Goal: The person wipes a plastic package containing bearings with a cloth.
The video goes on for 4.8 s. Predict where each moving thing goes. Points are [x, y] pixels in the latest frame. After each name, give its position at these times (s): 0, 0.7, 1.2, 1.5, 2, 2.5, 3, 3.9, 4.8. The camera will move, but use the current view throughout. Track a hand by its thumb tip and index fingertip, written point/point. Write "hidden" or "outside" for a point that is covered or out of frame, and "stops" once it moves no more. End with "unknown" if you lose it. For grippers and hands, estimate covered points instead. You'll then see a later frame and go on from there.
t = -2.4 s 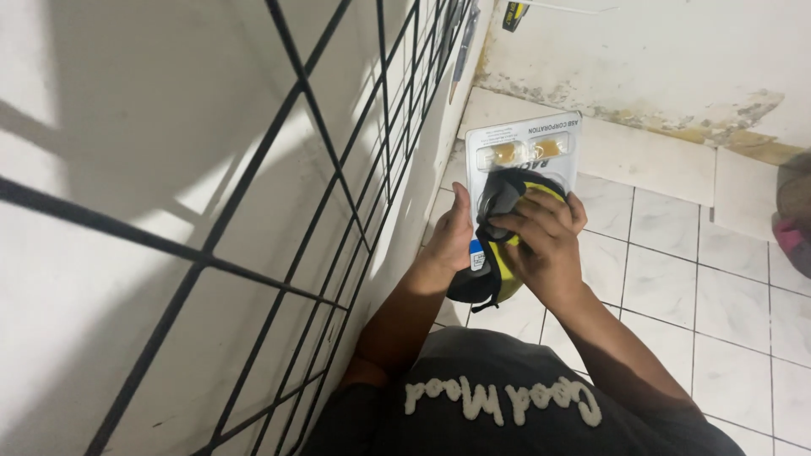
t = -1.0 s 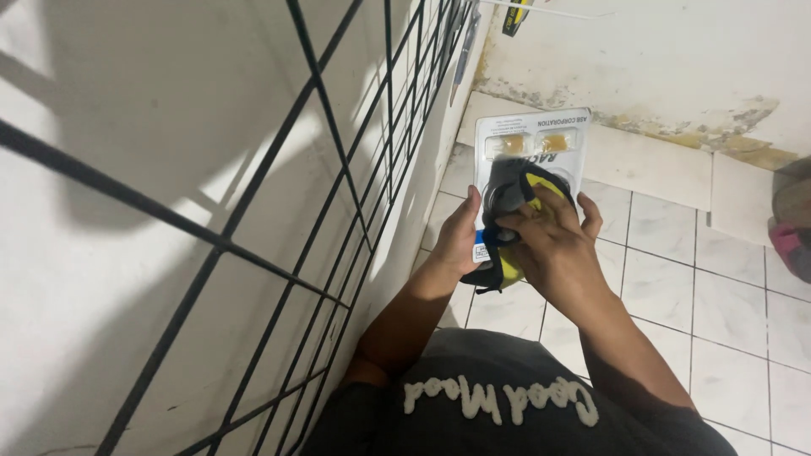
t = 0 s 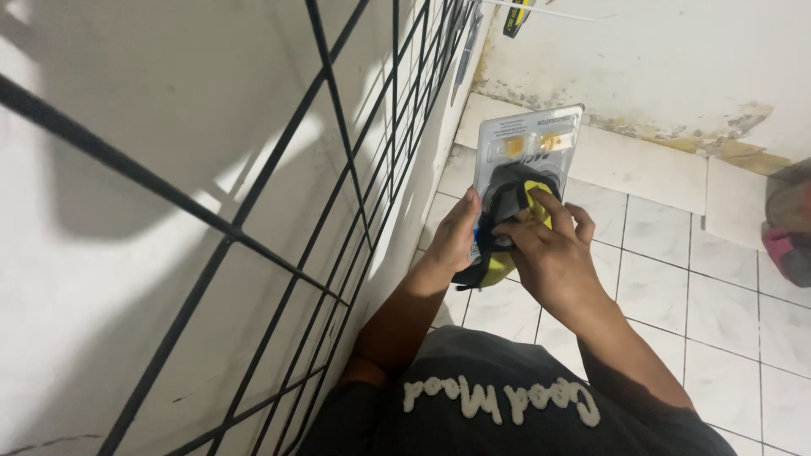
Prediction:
bearing blister package: [522, 185] [527, 190] [526, 191] [512, 181] [517, 185] [515, 182] [517, 187] [519, 183] [552, 200]
yellow and gray cloth: [513, 218] [510, 227] [502, 245] [510, 233] [528, 234] [532, 226] [524, 237] [532, 229] [545, 219]
left hand: [476, 195]/[500, 178] [472, 197]/[506, 190] [469, 197]/[497, 190] [451, 183]/[491, 174] [451, 189]/[492, 187] [448, 182]/[492, 176] [454, 190]/[497, 190] [456, 194]/[496, 188] [496, 208]/[520, 186]
right hand: [511, 241]/[498, 228] [514, 245]/[492, 227] [506, 237]/[494, 225] [523, 240]/[510, 222] [545, 231]/[528, 213] [539, 239]/[522, 224] [539, 242]/[524, 225] [543, 238]/[529, 218] [537, 202]/[529, 162]

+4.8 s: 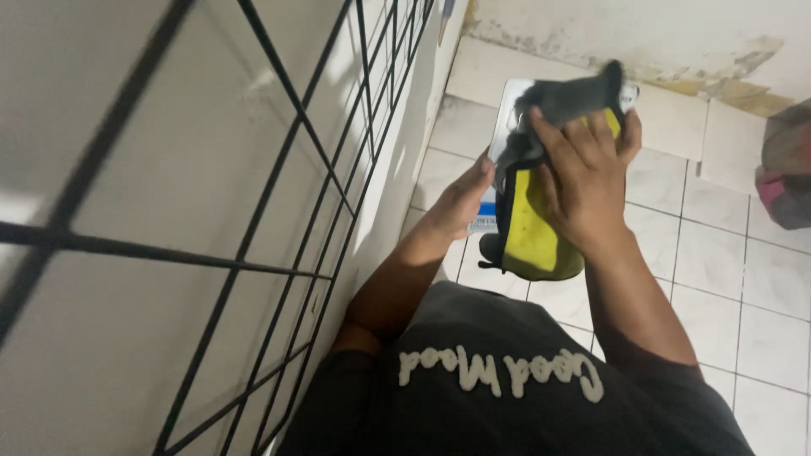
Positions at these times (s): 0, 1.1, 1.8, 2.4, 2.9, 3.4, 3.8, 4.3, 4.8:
bearing blister package: [553, 158] [549, 168] [571, 183] [553, 171] [545, 164] [553, 165] [553, 169] [540, 161] [553, 172]
yellow and gray cloth: [545, 180] [570, 185] [545, 186] [566, 180] [555, 171] [559, 171] [555, 178] [574, 181] [566, 191]
left hand: [491, 168]/[517, 143] [482, 177]/[519, 149] [502, 192]/[531, 165] [485, 183]/[527, 157] [483, 178]/[516, 141] [485, 181]/[519, 146] [486, 182]/[524, 150] [471, 170]/[508, 138] [487, 178]/[526, 151]
right hand: [536, 160]/[529, 115] [578, 170]/[582, 163] [526, 181]/[508, 172] [571, 175]/[581, 141] [571, 158]/[592, 102] [576, 157]/[597, 97] [571, 162]/[591, 103] [597, 152]/[631, 102] [576, 171]/[592, 115]

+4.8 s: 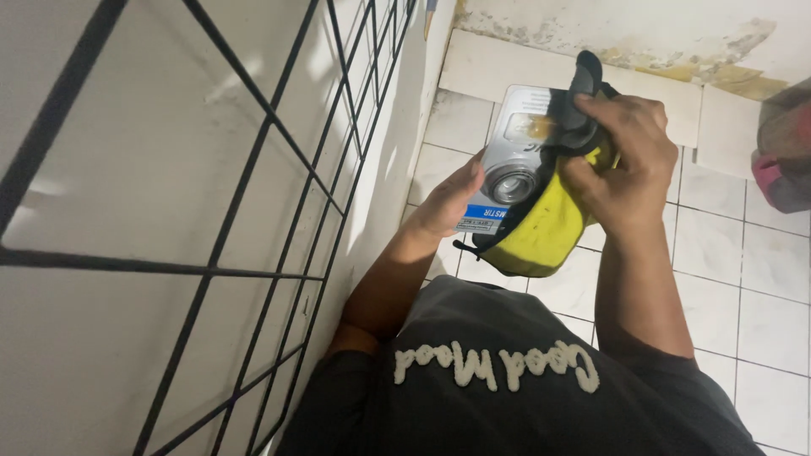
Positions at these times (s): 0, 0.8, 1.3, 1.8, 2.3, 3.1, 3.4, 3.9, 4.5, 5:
bearing blister package: [545, 161] [536, 166] [538, 170] [526, 166] [532, 170] [534, 169] [529, 164] [536, 168] [515, 158] [532, 162]
yellow and gray cloth: [558, 180] [569, 179] [563, 179] [579, 183] [568, 178] [553, 183] [554, 180] [553, 182] [568, 178] [556, 179]
left hand: [479, 170]/[519, 140] [463, 176]/[505, 147] [466, 183]/[505, 152] [454, 175]/[495, 149] [462, 183]/[504, 155] [467, 188]/[504, 156] [459, 181]/[495, 147] [474, 187]/[507, 151] [444, 165]/[482, 133] [464, 171]/[499, 140]
right hand: [567, 158]/[581, 102] [599, 156]/[618, 100] [566, 161]/[590, 115] [600, 162]/[642, 115] [574, 160]/[603, 118] [553, 143]/[664, 51] [576, 132]/[635, 56] [556, 141]/[636, 59] [578, 157]/[631, 87] [564, 149]/[588, 111]

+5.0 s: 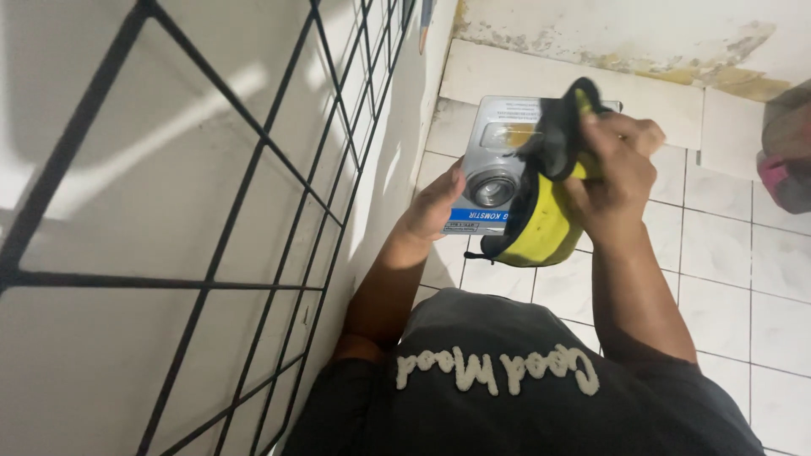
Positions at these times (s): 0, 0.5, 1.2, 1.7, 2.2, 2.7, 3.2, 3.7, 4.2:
bearing blister package: [527, 166] [523, 161] [510, 143] [491, 139] [506, 160] [520, 162] [503, 149] [508, 159] [505, 161]
yellow and gray cloth: [550, 182] [554, 177] [539, 180] [524, 189] [546, 193] [563, 185] [545, 189] [554, 183] [555, 187]
left hand: [460, 176]/[495, 145] [456, 172]/[491, 144] [441, 167]/[471, 136] [419, 161]/[450, 132] [440, 177]/[471, 142] [464, 180]/[485, 140] [440, 162]/[460, 126] [447, 169]/[470, 134] [439, 167]/[463, 134]
right hand: [558, 153]/[579, 115] [553, 139]/[580, 113] [567, 162]/[597, 109] [543, 178]/[567, 119] [584, 116]/[594, 71] [620, 103]/[600, 107] [582, 137]/[576, 127] [593, 112]/[593, 102] [595, 110]/[607, 105]

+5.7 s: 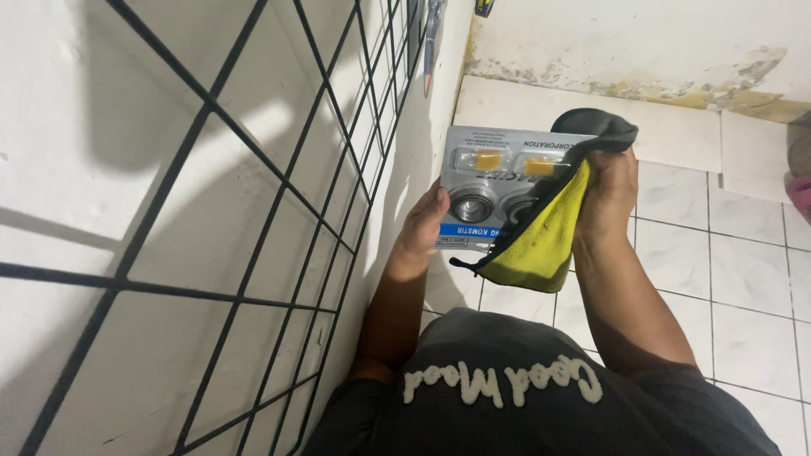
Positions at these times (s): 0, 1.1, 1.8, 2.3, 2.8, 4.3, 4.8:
bearing blister package: [504, 189] [505, 188] [516, 127] [499, 148] [515, 161] [530, 177] [505, 148]
yellow and gray cloth: [555, 205] [546, 213] [545, 220] [538, 206] [549, 226] [566, 208] [531, 222]
left hand: [442, 195]/[464, 164] [448, 197]/[469, 167] [411, 168]/[444, 143] [455, 186]/[447, 155] [466, 195]/[467, 164] [482, 200]/[481, 172] [463, 180]/[457, 152]
right hand: [593, 158]/[599, 143] [580, 156]/[584, 143] [608, 133]/[598, 131] [562, 186]/[563, 176] [598, 187]/[585, 175] [606, 142]/[606, 135] [564, 184]/[558, 174]

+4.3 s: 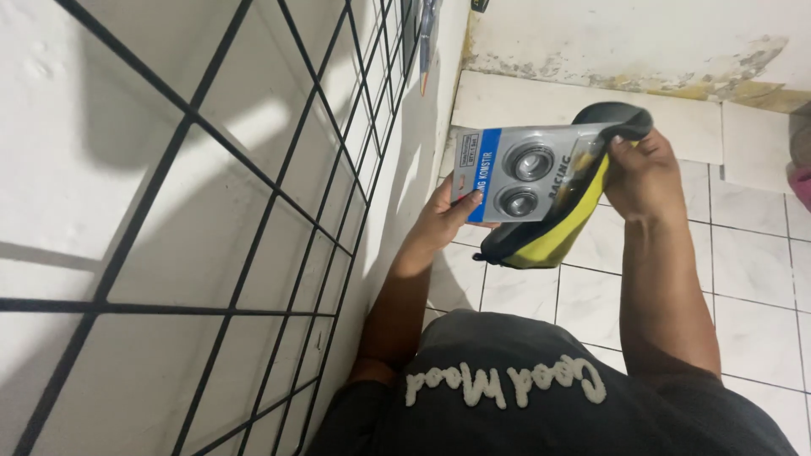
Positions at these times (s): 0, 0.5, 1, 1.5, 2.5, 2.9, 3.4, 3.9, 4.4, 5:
bearing blister package: [532, 174] [506, 145] [514, 158] [531, 165] [526, 130] stops
yellow and gray cloth: [568, 205] [533, 220] [544, 218] [563, 219] [528, 217] [525, 221] stops
left hand: [483, 197]/[482, 169] [464, 177]/[458, 149] [469, 181]/[464, 152] [477, 185]/[475, 156] [476, 174]/[469, 145] [489, 185]/[468, 148] stops
right hand: [609, 138]/[609, 131] [566, 181]/[560, 171] [576, 173]/[573, 169] [603, 165]/[598, 155] [563, 189]/[569, 176] [561, 191]/[568, 175] [561, 190]/[568, 175] [558, 190]/[567, 175] stops

